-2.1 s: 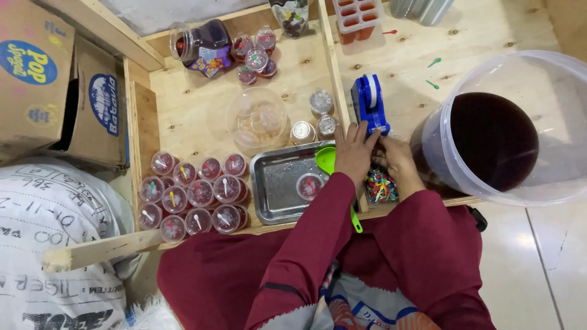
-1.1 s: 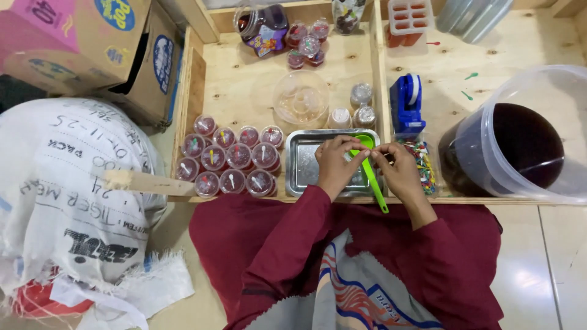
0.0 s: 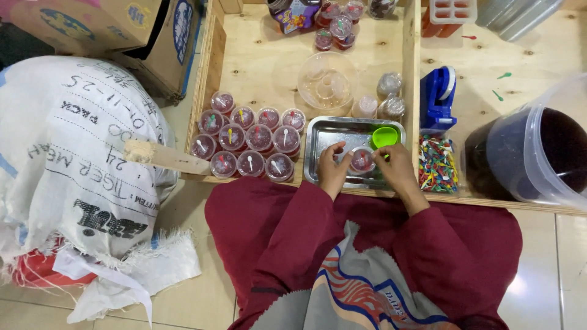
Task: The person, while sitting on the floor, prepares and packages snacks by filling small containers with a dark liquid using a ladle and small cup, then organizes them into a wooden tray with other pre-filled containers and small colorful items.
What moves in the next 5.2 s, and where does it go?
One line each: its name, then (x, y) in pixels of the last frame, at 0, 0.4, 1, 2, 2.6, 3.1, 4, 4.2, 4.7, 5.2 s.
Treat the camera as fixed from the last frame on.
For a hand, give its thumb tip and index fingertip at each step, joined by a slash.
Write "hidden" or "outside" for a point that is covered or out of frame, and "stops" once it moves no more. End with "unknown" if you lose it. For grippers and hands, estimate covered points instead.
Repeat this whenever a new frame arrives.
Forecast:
lidded cup of red jelly: (361, 160) (361, 161) (361, 160) (360, 162) (359, 162) (347, 144) (240, 91) (226, 91) (216, 96) (216, 95)
tiny red plastic spoon: (364, 159) (362, 161) hidden hidden hidden (348, 143) (238, 88) (225, 89) (214, 93) (214, 92)
left hand: (351, 154)/(345, 145) (357, 160)/(353, 150) (362, 163)/(355, 151) (360, 164)/(354, 152) (358, 162)/(354, 153) (345, 144)/(342, 133) (188, 102)/(177, 90) (175, 103)/(166, 94) (174, 97)/(169, 94) (175, 95)/(172, 94)
right hand: (372, 152)/(374, 154) (369, 157)/(371, 160) (369, 158)/(372, 161) (367, 161)/(371, 155) (368, 158)/(369, 152) (353, 138)/(355, 130) (248, 85)/(250, 78) (233, 86)/(236, 79) (223, 90)/(224, 84) (225, 90)/(227, 83)

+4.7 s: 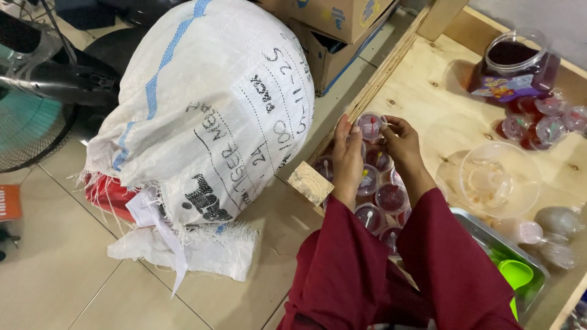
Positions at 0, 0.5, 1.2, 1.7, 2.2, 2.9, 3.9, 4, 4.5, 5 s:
small clear plastic cup: (526, 232) (526, 232) (526, 232) (526, 232) (526, 232) (526, 232) (507, 223) (512, 223) (563, 258) (498, 305)
left hand: (357, 128)/(343, 114) (361, 127)/(346, 114) (362, 129)/(348, 113) (423, 193)/(419, 167) (493, 314)/(500, 295) (500, 279)/(504, 254) (502, 249)/(506, 215) (501, 248)/(505, 213) (486, 253)/(505, 231) outside/(521, 285)
right hand: (381, 125)/(384, 117) (385, 127)/(387, 118) (446, 181)/(446, 166) outside/(494, 324) outside/(471, 327) (553, 306)/(562, 297) (504, 226)/(520, 216) (507, 226)/(525, 214) (552, 273)/(586, 253) (521, 304)/(504, 289)

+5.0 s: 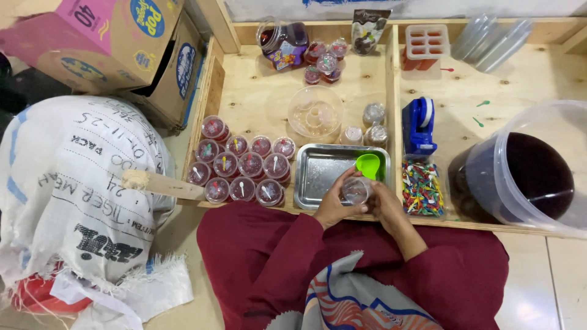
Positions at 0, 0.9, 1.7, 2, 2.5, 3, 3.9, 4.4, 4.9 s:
small clear plastic cup: (355, 191) (346, 189) (345, 182) (451, 164) (539, 167) (536, 166) (539, 166) (544, 164) (536, 167)
green plastic ladle: (369, 169) (377, 182) (500, 185) outside (552, 174) (541, 178) (562, 184) (578, 189) outside
left hand: (368, 213)/(353, 167) (359, 193)/(340, 171) (361, 186)/(338, 166) (469, 183)/(442, 143) (545, 186)/(537, 147) (539, 185)/(534, 145) (547, 186)/(537, 142) (552, 185)/(541, 146) (539, 186)/(531, 150)
right hand: (372, 181)/(366, 180) (392, 220)/(399, 207) (551, 230)/(537, 212) outside (554, 178)/(543, 171) (533, 180)/(536, 178) (533, 177)/(539, 180) outside/(584, 194) outside

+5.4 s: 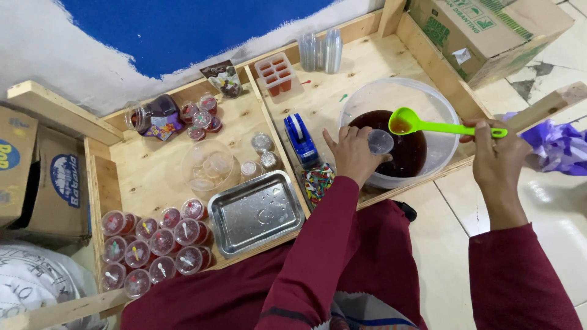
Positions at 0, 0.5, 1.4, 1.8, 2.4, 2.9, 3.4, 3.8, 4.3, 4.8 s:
green plastic ladle: (436, 126) (417, 144) (424, 137) (442, 134) (417, 140) (418, 142) (438, 134) (406, 151) (418, 139) (433, 138)
right hand: (482, 120)/(467, 120) (448, 166)/(440, 167) (452, 131)/(442, 134) (495, 141)/(475, 140) (447, 175)/(438, 177) (428, 145)/(427, 145) (484, 141)/(467, 137) (434, 181)/(427, 183) (429, 143)/(427, 143) (477, 139)/(462, 136)

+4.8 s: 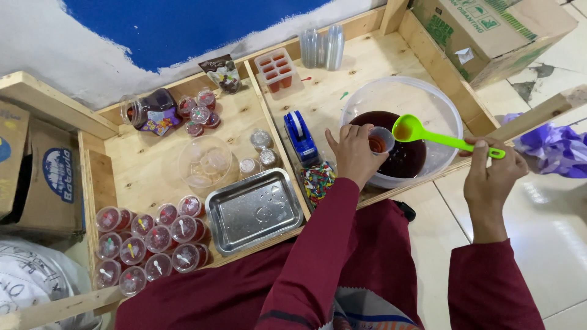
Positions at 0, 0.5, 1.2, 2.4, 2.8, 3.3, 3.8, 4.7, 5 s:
green plastic ladle: (438, 138) (426, 142) (428, 136) (419, 144) (427, 136) (417, 143) (442, 135) (420, 141) (420, 141)
right hand: (483, 141)/(468, 137) (471, 164)/(453, 164) (450, 149)/(444, 152) (459, 171)/(444, 175) (453, 168)/(442, 169) (429, 147)/(427, 147) (492, 148)/(474, 144) (446, 189)/(439, 184) (437, 150)/(432, 153)

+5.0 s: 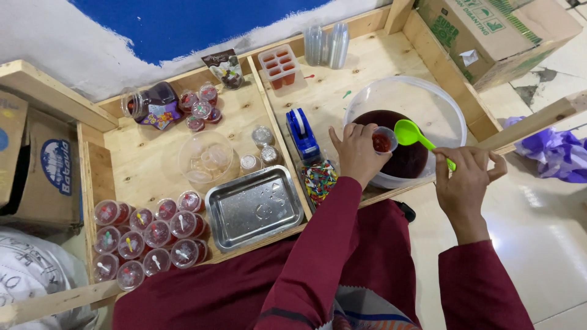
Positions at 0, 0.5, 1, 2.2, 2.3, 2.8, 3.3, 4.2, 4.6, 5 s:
green plastic ladle: (425, 142) (436, 142) (427, 145) (433, 142) (440, 140) (428, 142) (430, 136) (437, 139) (429, 141) (427, 139)
right hand: (441, 151)/(436, 154) (471, 149)/(457, 148) (469, 171)/(452, 173) (465, 146)/(454, 146) (481, 149)/(466, 145) (466, 176)/(450, 178) (451, 166)/(442, 168) (479, 145)/(460, 145) (477, 165)/(457, 166) (456, 173)/(445, 174)

